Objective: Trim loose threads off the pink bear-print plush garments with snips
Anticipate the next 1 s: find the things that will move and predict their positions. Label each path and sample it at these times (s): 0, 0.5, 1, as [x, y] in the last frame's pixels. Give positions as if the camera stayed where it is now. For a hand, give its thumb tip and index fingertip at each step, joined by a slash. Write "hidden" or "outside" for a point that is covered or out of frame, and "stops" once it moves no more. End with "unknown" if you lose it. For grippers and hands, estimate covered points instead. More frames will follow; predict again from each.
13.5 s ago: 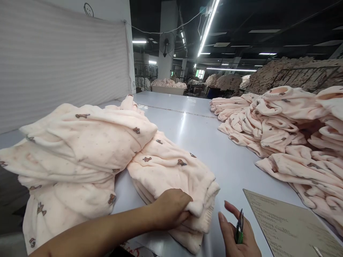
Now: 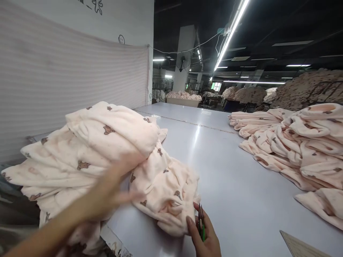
green-handled thread snips: [202, 223] [190, 245] [215, 242]
pink bear-print plush pants: [166, 189] [160, 192] [165, 211]
left hand: [134, 182]/[136, 157] [154, 172]/[155, 166] [179, 226]/[180, 227]
right hand: [190, 217]/[192, 208] [181, 235]/[181, 223] [200, 229]/[201, 250]

